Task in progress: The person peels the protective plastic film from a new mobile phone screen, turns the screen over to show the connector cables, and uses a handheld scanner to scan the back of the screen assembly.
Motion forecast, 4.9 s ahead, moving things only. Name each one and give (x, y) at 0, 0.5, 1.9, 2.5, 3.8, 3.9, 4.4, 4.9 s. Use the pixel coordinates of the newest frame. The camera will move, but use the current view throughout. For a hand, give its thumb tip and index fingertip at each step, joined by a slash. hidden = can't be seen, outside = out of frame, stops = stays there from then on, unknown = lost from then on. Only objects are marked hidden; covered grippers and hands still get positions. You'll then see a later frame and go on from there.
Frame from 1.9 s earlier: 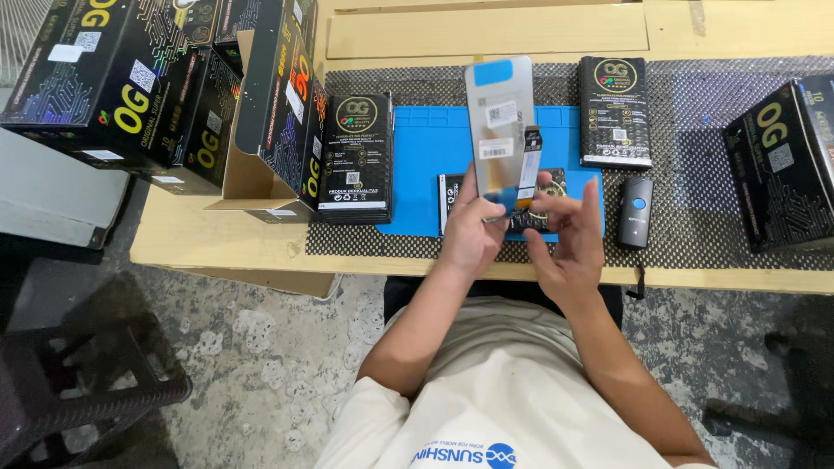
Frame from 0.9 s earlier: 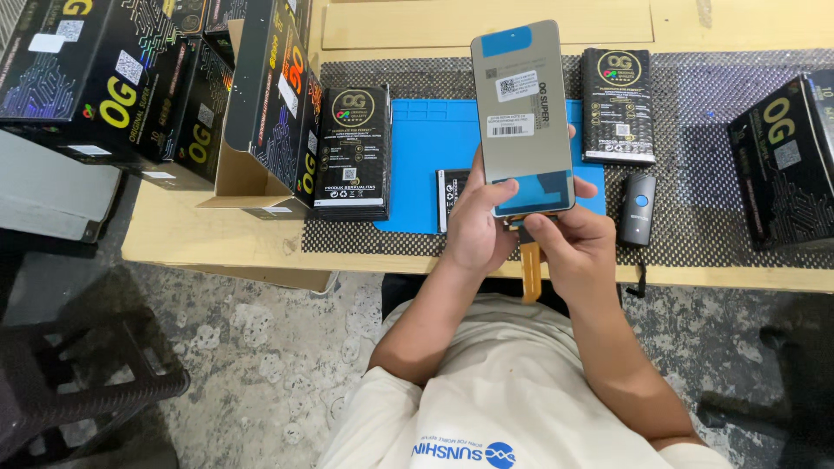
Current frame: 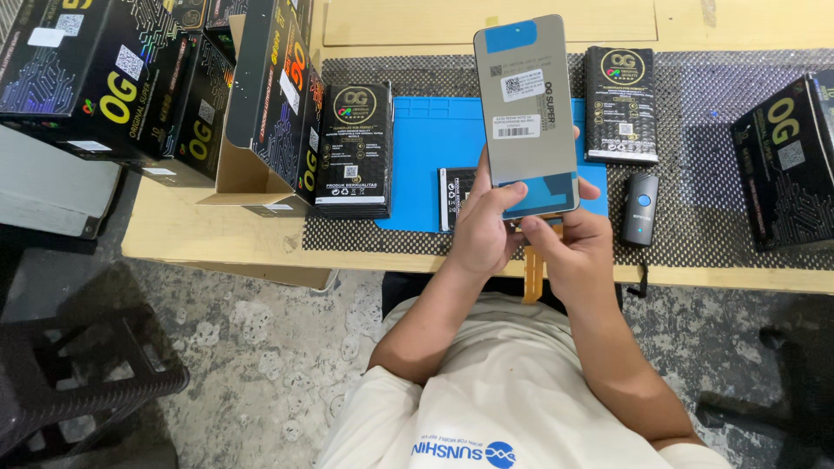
phone screen assembly with orange flex cable: (526, 117) (525, 119) (502, 102) (500, 100) (505, 103) (505, 102) (496, 103) (524, 125)
left hand: (524, 189)/(531, 116) (525, 193)/(531, 121) (499, 161)/(501, 93) (503, 151)/(517, 98) (507, 159)/(512, 108) (507, 161)/(514, 106) (503, 187)/(500, 105) (536, 236)/(531, 136)
right hand: (522, 219)/(525, 233) (516, 222)/(519, 234) (518, 250)/(517, 245) (544, 266)/(543, 258) (531, 230)/(540, 213) (531, 234)/(540, 214) (532, 327)/(518, 296) (589, 337)/(578, 248)

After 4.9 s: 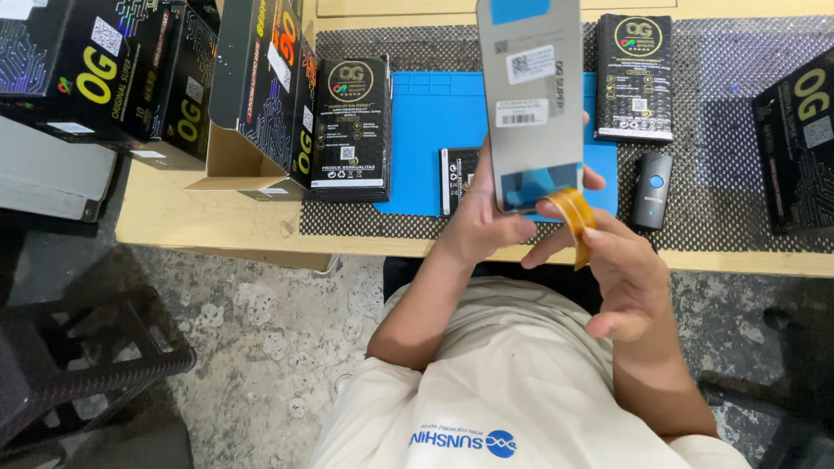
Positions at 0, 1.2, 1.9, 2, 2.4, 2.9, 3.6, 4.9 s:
phone screen assembly with orange flex cable: (532, 99) (560, 116) (554, 114) (549, 116) (540, 117) (543, 158) (555, 171) (557, 128)
left hand: (542, 221)/(539, 112) (571, 211)/(563, 133) (561, 199)/(549, 117) (558, 200)/(547, 117) (534, 211)/(542, 123) (539, 251)/(557, 131) (532, 251)/(567, 144) (570, 219)/(541, 107)
right hand: (597, 328)/(588, 234) (533, 207)/(628, 149) (576, 209)/(580, 149) (569, 215)/(558, 162) (547, 235)/(520, 199) (543, 214)/(533, 162) (581, 171)/(557, 68) (555, 154)/(579, 96)

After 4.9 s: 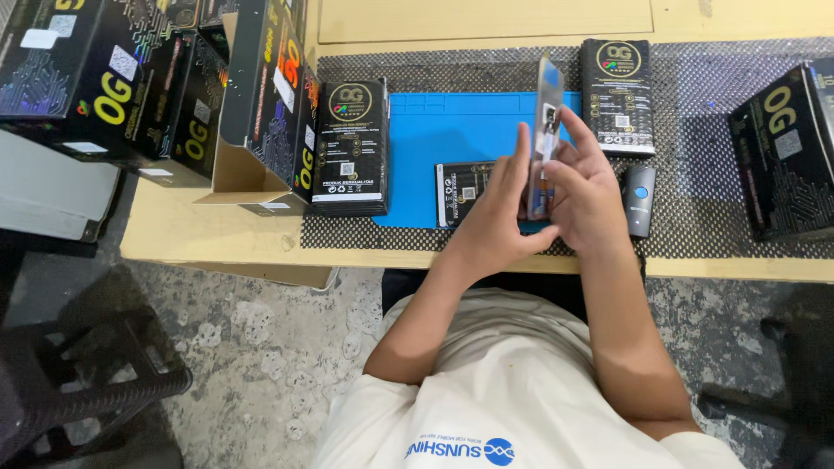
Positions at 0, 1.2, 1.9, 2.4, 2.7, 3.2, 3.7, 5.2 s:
phone screen assembly with orange flex cable: (545, 141) (555, 157) (534, 220) (534, 214) (521, 197) (502, 195) (539, 133) (500, 150)
left hand: (560, 226)/(528, 121) (575, 250)/(587, 240) (555, 259)/(555, 255) (554, 264)/(554, 264) (521, 232)/(500, 213) (477, 211)/(503, 117) (510, 184)/(532, 162) (496, 201)/(500, 155)
right hand: (544, 166)/(565, 112) (560, 194)/(548, 126) (544, 245)/(531, 179) (536, 239)/(533, 179) (527, 224)/(535, 157) (514, 220)/(515, 147) (535, 177)/(584, 104) (599, 223)/(653, 179)

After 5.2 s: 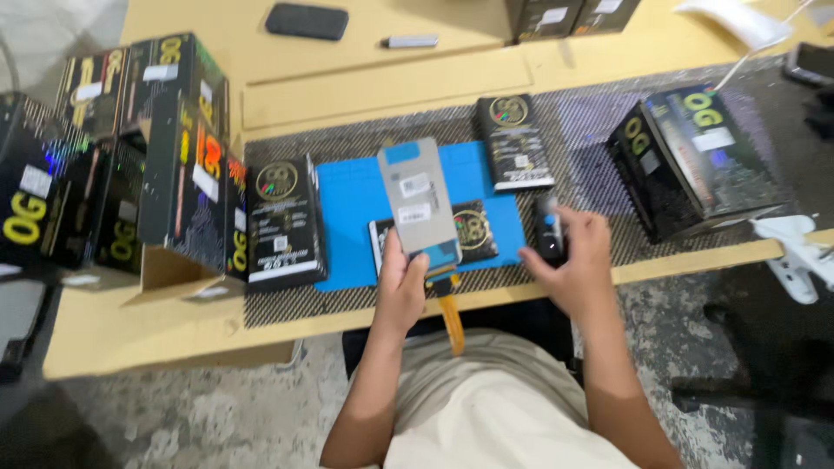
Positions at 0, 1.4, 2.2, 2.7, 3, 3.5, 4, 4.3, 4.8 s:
phone screen assembly with orange flex cable: (420, 206) (428, 208) (430, 209) (416, 209) (416, 208) (421, 207) (425, 209) (462, 204) (563, 214)
black handheld barcode scanner: (549, 232) (488, 307) (501, 307) (548, 224) (544, 235) (539, 228) stops
left hand: (425, 251)/(421, 210) (424, 262)/(430, 234) (426, 259)/(427, 224) (423, 258)/(421, 216) (424, 257)/(422, 217) (421, 258)/(421, 220) (430, 274)/(423, 225) (449, 261)/(451, 214) (491, 276)/(499, 219)
right hand: (522, 254)/(556, 209) (496, 306)/(520, 291) (501, 306)/(528, 292) (552, 232)/(543, 213) (536, 254)/(540, 220) (528, 334)/(478, 309) (513, 325)/(477, 303) (485, 299)/(485, 223) (551, 240)/(550, 216)

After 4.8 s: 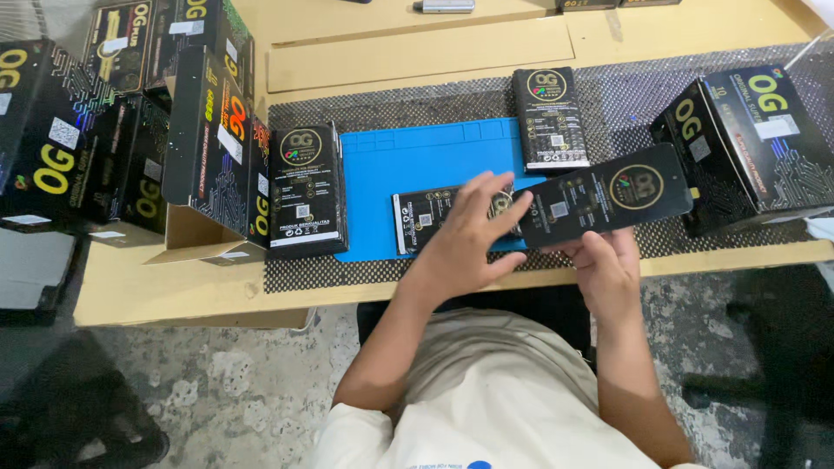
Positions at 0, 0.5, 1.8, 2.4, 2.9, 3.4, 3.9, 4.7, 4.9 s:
phone screen assembly with orange flex cable: (605, 197) (665, 192) (562, 211) (561, 211) hidden hidden hidden hidden hidden
black OG screen sleeve: (443, 215) (468, 217) (492, 234) (493, 234) (515, 217) (567, 108) (553, 115) (543, 122) (543, 122)
left hand: (518, 258)/(533, 198) (502, 247)/(487, 175) (516, 268)/(504, 189) (515, 268)/(505, 191) (548, 256)/(485, 162) (542, 193)/(534, 141) (531, 170)/(533, 145) (532, 197)/(509, 153) (467, 260)/(459, 215)
right hand: (588, 224)/(589, 198) (651, 239)/(665, 192) (535, 246)/(545, 209) (534, 249)/(548, 207) (487, 315)/(500, 237) (587, 164)/(616, 122) (557, 178)/(564, 143) (534, 182)/(550, 136) (475, 242)/(468, 203)

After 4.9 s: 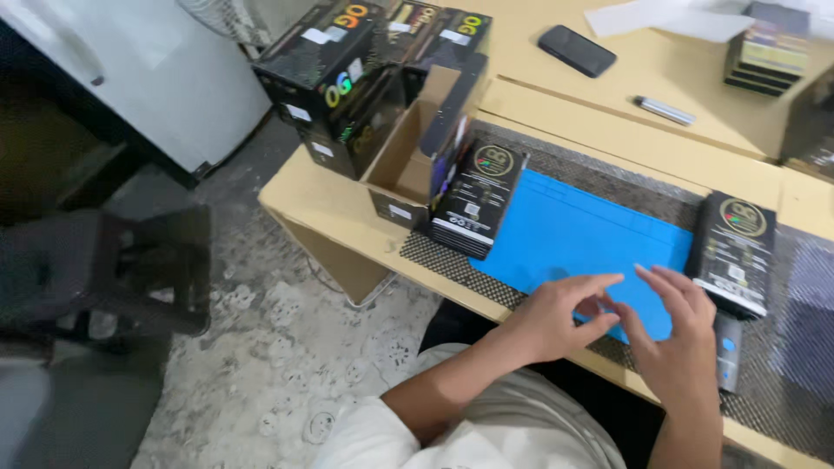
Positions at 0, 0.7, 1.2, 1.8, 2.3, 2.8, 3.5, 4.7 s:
black OG screen sleeve: (478, 193) (485, 192) (583, 287) (607, 292) (611, 307) (606, 283) (577, 249) (566, 233)
phone screen assembly with orange flex cable: hidden hidden hidden hidden hidden (768, 384) (732, 372) (685, 200)
left hand: (613, 319)/(623, 277) (491, 257)/(482, 231) (515, 299)/(525, 291) (581, 304)/(585, 227) (576, 316)/(592, 248) (577, 306)/(580, 232) (581, 294)/(572, 263) (611, 301)/(641, 199)
right hand: (621, 309)/(635, 271) (536, 306)/(534, 284) (688, 334)/(701, 322) (682, 338)/(686, 332) (652, 337)/(648, 339) outside/(807, 421) (828, 418)/(798, 390) (716, 289)/(689, 281)

